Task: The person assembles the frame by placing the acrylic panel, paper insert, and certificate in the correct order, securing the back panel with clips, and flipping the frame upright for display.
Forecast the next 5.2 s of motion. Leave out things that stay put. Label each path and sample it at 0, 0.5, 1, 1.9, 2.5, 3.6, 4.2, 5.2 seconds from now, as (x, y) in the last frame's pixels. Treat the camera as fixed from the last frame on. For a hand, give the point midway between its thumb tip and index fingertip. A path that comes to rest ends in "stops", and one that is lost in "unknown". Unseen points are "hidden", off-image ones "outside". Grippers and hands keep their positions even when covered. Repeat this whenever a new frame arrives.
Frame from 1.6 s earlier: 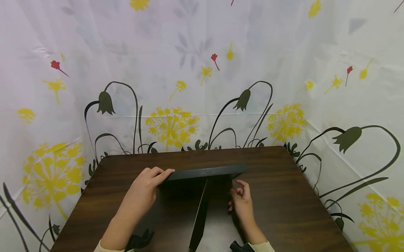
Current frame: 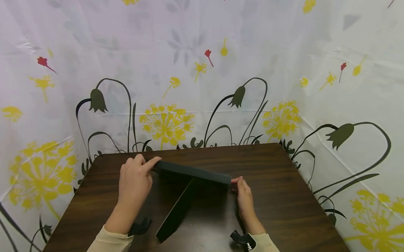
black picture frame with certificate: (189, 181) (184, 179) (183, 180) (188, 184) (191, 196) (191, 217) (189, 217) (189, 192)
left hand: (146, 161) (147, 158) (153, 151) (163, 151) (176, 158) (188, 179) (179, 180) (134, 189)
right hand: (227, 178) (221, 181) (215, 184) (202, 199) (202, 201) (213, 188) (214, 189) (217, 183)

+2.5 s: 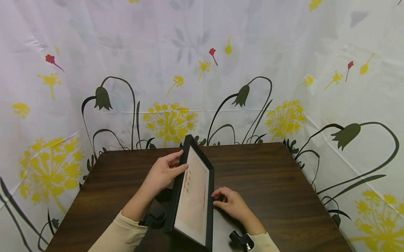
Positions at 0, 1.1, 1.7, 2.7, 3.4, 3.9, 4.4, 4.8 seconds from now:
black picture frame with certificate: (194, 194) (193, 214) (192, 215) (192, 190) (193, 180) (194, 174) (194, 164) (194, 162)
left hand: (179, 157) (191, 177) (182, 178) (138, 186) (149, 209) (150, 192) (149, 182) (148, 180)
right hand: (204, 199) (216, 187) (216, 187) (220, 182) (220, 181) (222, 183) (219, 176) (219, 174)

